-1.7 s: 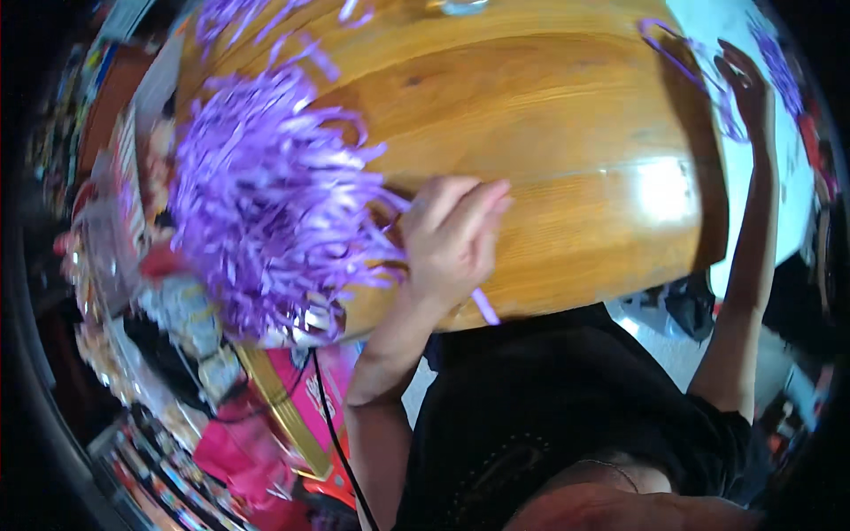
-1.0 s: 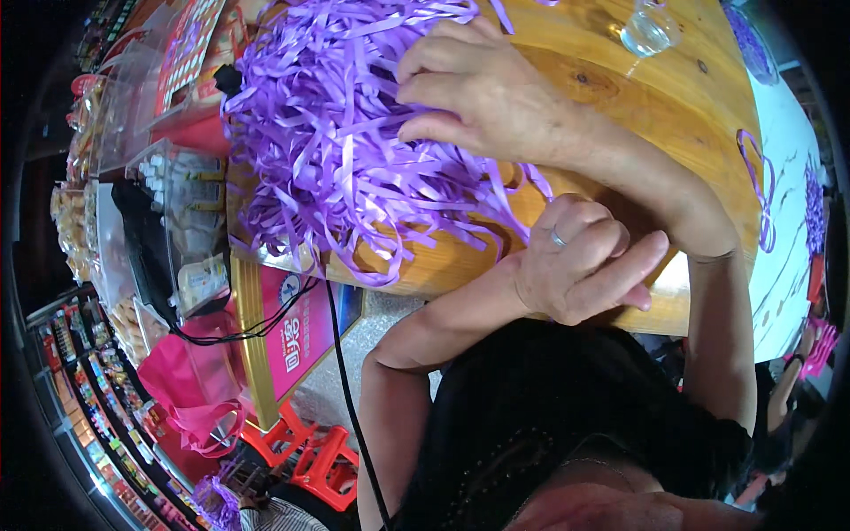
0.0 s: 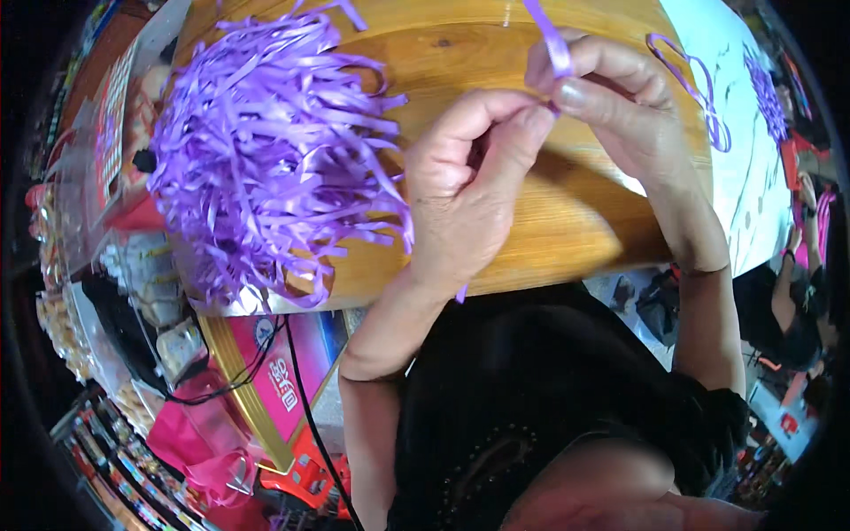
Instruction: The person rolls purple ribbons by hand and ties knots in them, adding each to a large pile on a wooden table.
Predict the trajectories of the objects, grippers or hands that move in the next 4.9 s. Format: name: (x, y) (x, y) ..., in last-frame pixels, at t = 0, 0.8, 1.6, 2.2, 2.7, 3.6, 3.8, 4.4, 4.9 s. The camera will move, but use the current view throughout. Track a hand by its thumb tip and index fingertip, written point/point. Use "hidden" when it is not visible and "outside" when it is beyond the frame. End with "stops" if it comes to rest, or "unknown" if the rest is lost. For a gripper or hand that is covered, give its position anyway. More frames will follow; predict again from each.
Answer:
purple satin ribbon: (552, 98) (497, 168) (505, 153) (507, 125) (531, 161) (523, 158) (525, 157) (528, 150) (536, 154)
left hand: (543, 124)/(540, 117) (518, 109)/(513, 97) (512, 97)/(508, 92) (532, 116)/(525, 103) (537, 115)/(532, 107) (521, 104)/(515, 99) (523, 109)/(517, 104) (510, 113)/(504, 96) (522, 121)/(518, 107)
right hand: (564, 95)/(543, 82) (595, 84)/(581, 60) (565, 139)/(547, 122) (562, 117)/(552, 93) (558, 127)/(549, 102) (549, 116)/(551, 100) (539, 118)/(536, 107) (542, 111)/(537, 96) (558, 125)/(562, 120)

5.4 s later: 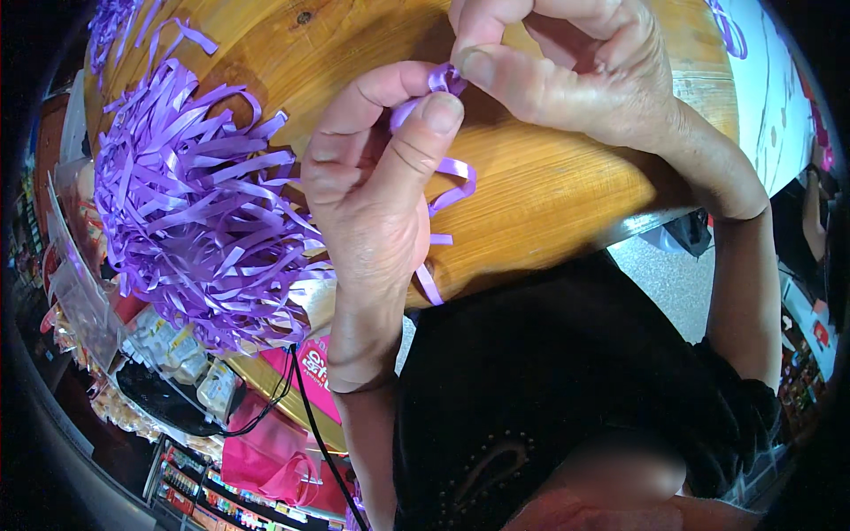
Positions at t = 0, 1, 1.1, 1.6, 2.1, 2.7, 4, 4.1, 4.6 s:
purple satin ribbon: (454, 167) (457, 177) (454, 172) (433, 168) (437, 167) (475, 44) (427, 115) (513, 152) (497, 141)
left hand: (437, 107)/(424, 67) (436, 108)/(426, 93) (436, 108)/(427, 101) (406, 106)/(394, 103) (351, 143)/(363, 146) (85, 252)/(100, 219) (505, 49)/(494, 34) (513, 55)/(521, 55) (494, 59)/(495, 62)
right hand: (485, 83)/(481, 73) (485, 109)/(460, 70) (491, 100)/(472, 67) (484, 94)/(474, 60) (434, 182)/(353, 90) (602, 25)/(569, 12) (578, 55)/(551, 31) (569, 67)/(548, 29) (551, 66)/(533, 30)

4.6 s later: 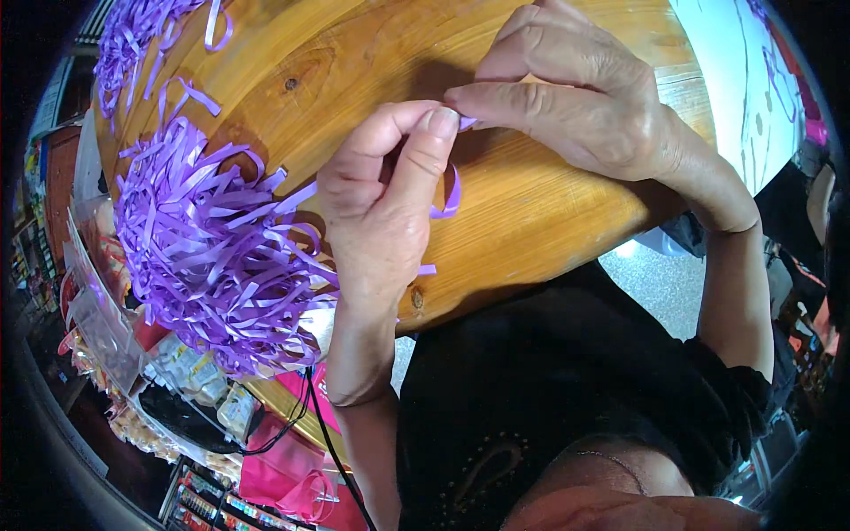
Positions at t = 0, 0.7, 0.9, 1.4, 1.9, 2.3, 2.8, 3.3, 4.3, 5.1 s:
purple satin ribbon: (453, 186) (390, 132) (387, 120) (401, 131) (331, 126) (360, 136) (394, 148) (362, 126) (382, 107) (367, 131)
left hand: (443, 115)/(447, 115) (429, 95)/(416, 86) (418, 98)/(406, 87) (451, 104)/(429, 91) (422, 99)/(420, 83) (426, 110)/(416, 91) (377, 101)/(373, 88) (389, 104)/(375, 94) (375, 122)/(368, 97) (411, 117)/(393, 88)
right hand: (498, 110)/(471, 84) (488, 120)/(440, 110) (469, 105)/(418, 82) (448, 86)/(427, 68) (457, 135)/(421, 95) (449, 105)/(450, 92) (419, 91)/(413, 61) (411, 98)/(408, 91) (413, 112)/(391, 94) (439, 93)/(439, 94)

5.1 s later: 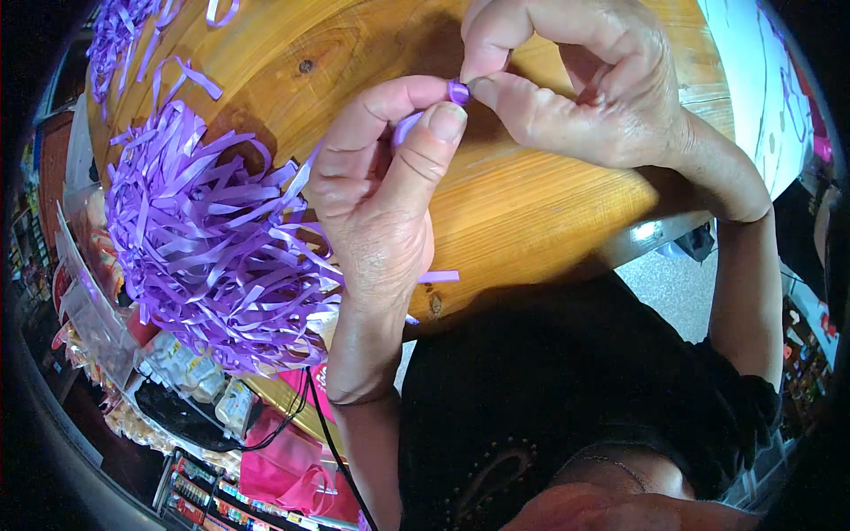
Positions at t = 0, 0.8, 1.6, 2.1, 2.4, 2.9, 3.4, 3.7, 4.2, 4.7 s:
purple satin ribbon: (405, 129) (390, 134) (385, 137) (357, 143) (365, 138) (382, 140) (366, 139) (351, 143) (425, 98) (407, 86)
left hand: (455, 116)/(437, 80) (437, 117)/(421, 94) (436, 119)/(420, 102) (408, 111)/(394, 101) (420, 108)/(406, 98) (436, 102)/(427, 100) (412, 100)/(405, 100) (403, 104)/(396, 99) (426, 136)/(402, 117) (295, 255)/(282, 234)
right hand: (494, 93)/(496, 95) (490, 85)/(488, 74) (487, 88)/(473, 62) (490, 110)/(471, 62) (490, 132)/(453, 65) (483, 123)/(475, 96) (498, 95)/(500, 77) (488, 111)/(459, 47) outside unknown

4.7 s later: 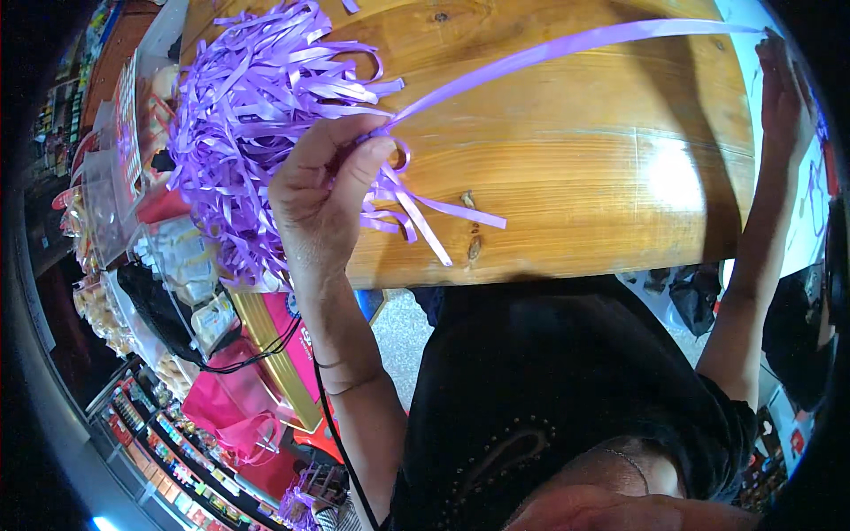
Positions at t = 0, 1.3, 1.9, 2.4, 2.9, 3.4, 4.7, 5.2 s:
purple satin ribbon: (511, 62) (511, 130) (502, 96) (465, 98) (466, 118) (438, 135) (443, 132) (440, 127)
left hand: (383, 141)/(378, 121) (435, 160)/(430, 154) (284, 175)/(278, 166) (245, 184)/(235, 171) (168, 190)/(188, 167) (119, 199)/(157, 188) (97, 270)/(124, 270) (97, 277)/(113, 268)

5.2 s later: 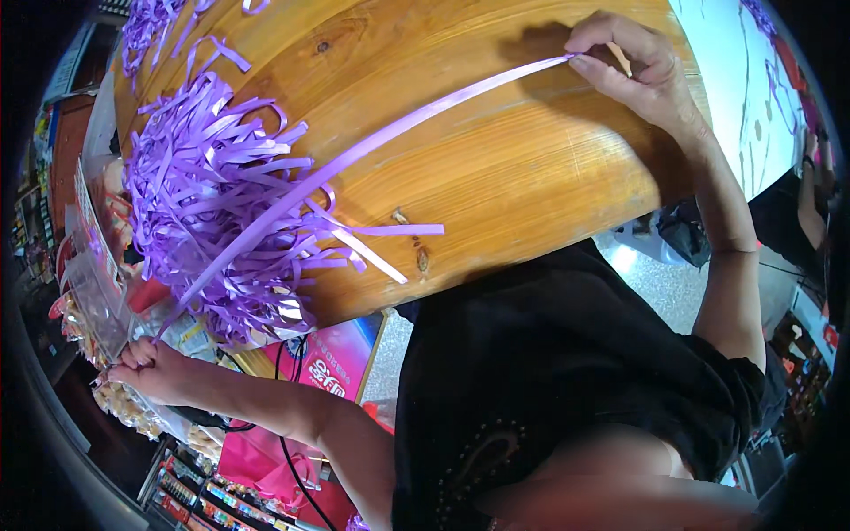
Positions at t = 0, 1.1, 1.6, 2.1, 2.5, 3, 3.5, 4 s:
purple satin ribbon: (352, 155) (462, 166) (436, 161) (436, 153) (424, 126) (414, 127) (450, 126) (451, 119)
left hand: (109, 375)/(120, 362) (438, 101)/(456, 84) (426, 108)/(441, 90) (418, 112)/(420, 90) (469, 123)/(454, 78) (444, 120)/(442, 87) (427, 114)/(423, 78) (414, 114)/(423, 98)
right hand: (576, 65)/(569, 51) (549, 88)/(521, 58) (512, 78)/(488, 38) (495, 95)/(444, 46) (492, 112)/(478, 74) (480, 128)/(446, 83) (478, 105)/(456, 75) (481, 105)/(464, 73)

